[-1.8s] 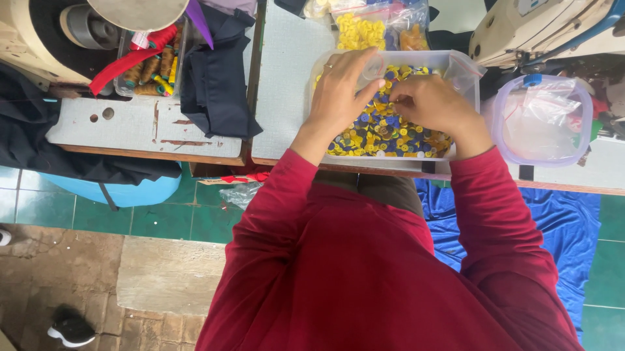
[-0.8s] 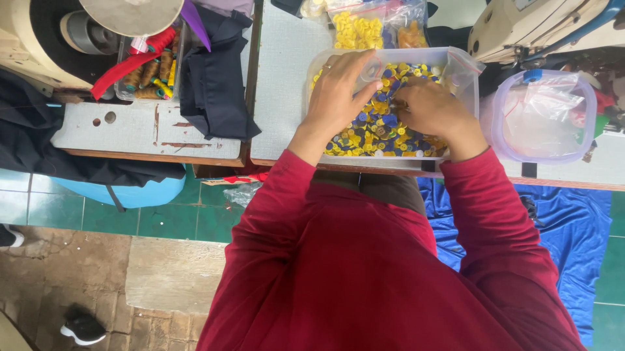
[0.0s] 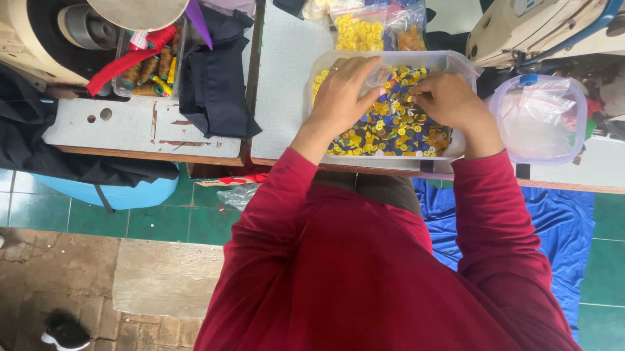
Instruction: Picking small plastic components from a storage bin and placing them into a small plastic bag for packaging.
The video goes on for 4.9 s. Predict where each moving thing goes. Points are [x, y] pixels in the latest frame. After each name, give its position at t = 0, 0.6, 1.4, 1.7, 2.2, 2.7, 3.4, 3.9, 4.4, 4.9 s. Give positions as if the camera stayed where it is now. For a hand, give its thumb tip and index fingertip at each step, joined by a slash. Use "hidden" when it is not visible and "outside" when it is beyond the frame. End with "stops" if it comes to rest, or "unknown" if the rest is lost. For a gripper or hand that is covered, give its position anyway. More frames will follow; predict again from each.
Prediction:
small clear plastic zip bag: [376, 77] [378, 80] [363, 64] [364, 65] [363, 64] [375, 77] [368, 66] stops
left hand: [381, 89]/[379, 61] [381, 91]/[381, 65] [375, 73]/[364, 45] [377, 74]/[366, 48] [376, 74]/[365, 45] [381, 89]/[379, 60] [378, 77]/[370, 48] stops
right hand: [413, 96]/[409, 96] [410, 73]/[406, 70] [385, 125]/[383, 120] [380, 121]/[380, 125] [383, 108]/[382, 110] [394, 70]/[391, 63] [385, 136]/[374, 136] [391, 88]/[372, 89] [371, 92]/[368, 86] [384, 82]/[377, 78]

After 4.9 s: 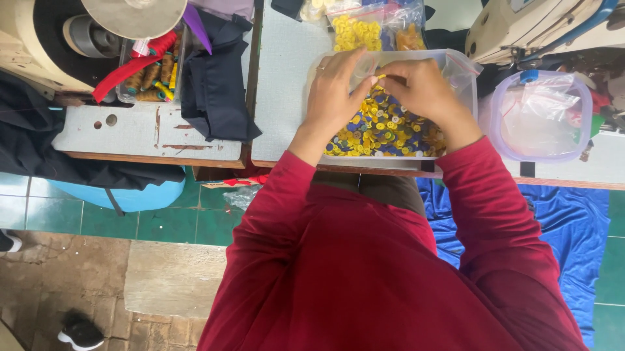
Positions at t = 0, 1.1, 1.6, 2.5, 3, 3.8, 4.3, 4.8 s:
small clear plastic zip bag: [363, 67] [364, 68] [363, 68] [368, 78] [365, 72] [369, 77] stops
left hand: [375, 78]/[366, 48] [373, 79]/[366, 49] [374, 79]/[366, 49] [377, 88]/[374, 58] [373, 82]/[368, 53] [376, 87]/[373, 60] stops
right hand: [381, 81]/[374, 78] [385, 83]/[383, 83] [383, 84]/[383, 82] [380, 74]/[375, 66] [385, 88]/[387, 86] [396, 70]/[396, 67] [385, 72]/[387, 69] [395, 68]/[399, 66]

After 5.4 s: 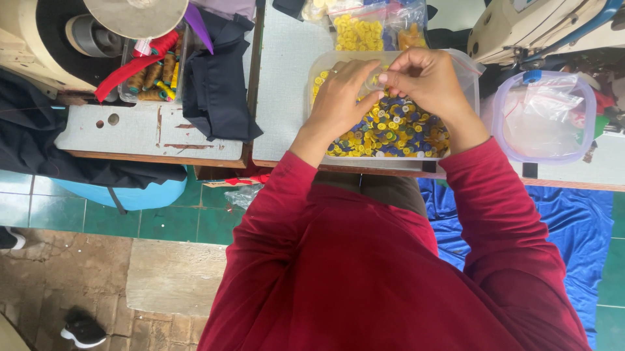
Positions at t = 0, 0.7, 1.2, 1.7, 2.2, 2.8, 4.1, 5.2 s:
left hand: [379, 92]/[378, 65] [375, 81]/[368, 52] [376, 82]/[369, 53] [377, 84]/[372, 55] [379, 91]/[379, 64] [375, 83]/[372, 56] stops
right hand: [378, 77]/[387, 77] [412, 78]/[409, 75] [409, 77]/[405, 77] [399, 73]/[402, 75] [390, 74]/[394, 76] [404, 80]/[398, 83] [398, 109]/[393, 108] [406, 76]/[396, 73]

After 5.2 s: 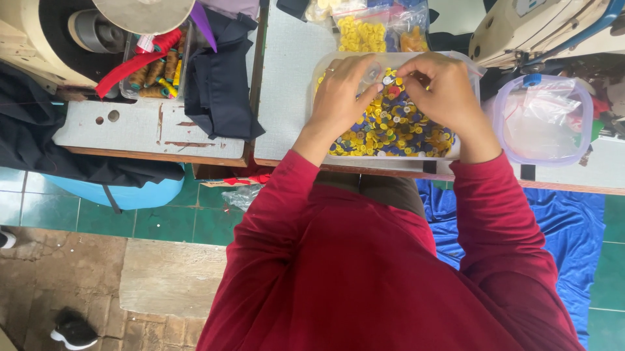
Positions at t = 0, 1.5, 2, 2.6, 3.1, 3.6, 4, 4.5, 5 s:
small clear plastic zip bag: [371, 75] [366, 67] [366, 66] [365, 65] [365, 68] [369, 74] [369, 79] [362, 67] [362, 65]
small yellow button: hidden hidden hidden hidden [388, 86] [392, 83] [374, 74] hidden hidden
left hand: [378, 85]/[376, 59] [377, 77]/[368, 49] [374, 76]/[367, 48] [373, 76]/[366, 48] [375, 78]/[367, 50] [377, 85]/[373, 56] [377, 88]/[373, 59] [369, 76]/[359, 44] [366, 77]/[361, 45]
right hand: [408, 76]/[398, 73] [384, 122]/[362, 131] [387, 109]/[364, 119] [373, 110]/[376, 117] [387, 88]/[386, 89] [396, 79]/[389, 81] [378, 73]/[374, 68] [382, 104]/[377, 96] [382, 103]/[386, 109]

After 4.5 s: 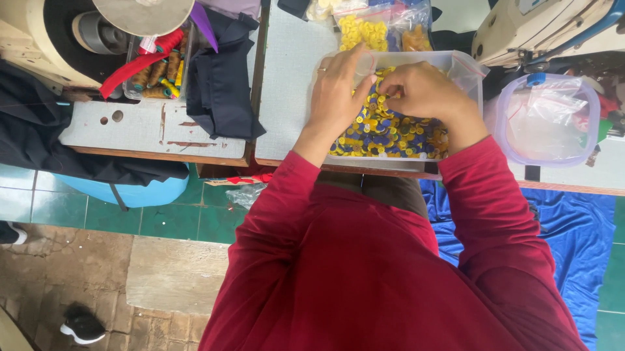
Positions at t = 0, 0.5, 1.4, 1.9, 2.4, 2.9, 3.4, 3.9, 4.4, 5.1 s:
small clear plastic zip bag: [364, 66] [365, 65] [376, 78] [376, 79] [376, 78] [371, 73] [366, 66] [366, 67] [367, 67] [375, 75]
left hand: [372, 75]/[362, 44] [369, 76]/[364, 45] [378, 89]/[379, 63] [376, 90]/[378, 63] [377, 89]/[378, 62] [374, 84]/[375, 56] [371, 76]/[364, 47] [371, 77]/[367, 48] [371, 78]/[368, 48] [379, 86]/[379, 60]
right hand: [385, 104]/[381, 95] [386, 103]/[390, 109] [395, 68]/[393, 69] [386, 74]/[382, 66] [383, 76]/[386, 65] [396, 62]/[399, 58] [381, 106]/[375, 110] [376, 110]/[376, 116] [378, 108]/[379, 117] [399, 65]/[396, 57]

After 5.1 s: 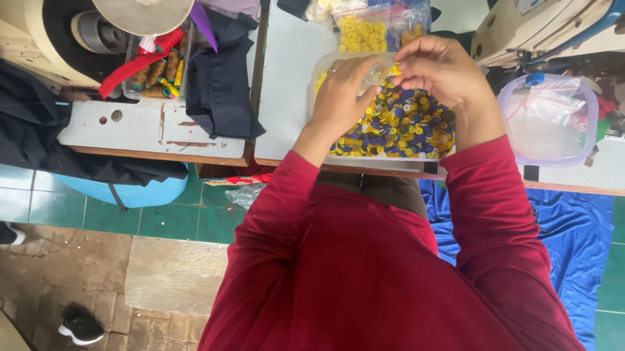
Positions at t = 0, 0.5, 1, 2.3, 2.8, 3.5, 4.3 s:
right hand: [398, 66]/[396, 58] [402, 93]/[394, 89] [398, 96]/[394, 88] [396, 94]/[390, 94] [399, 93]/[385, 93] [400, 93]/[398, 93] [392, 72]/[395, 68]

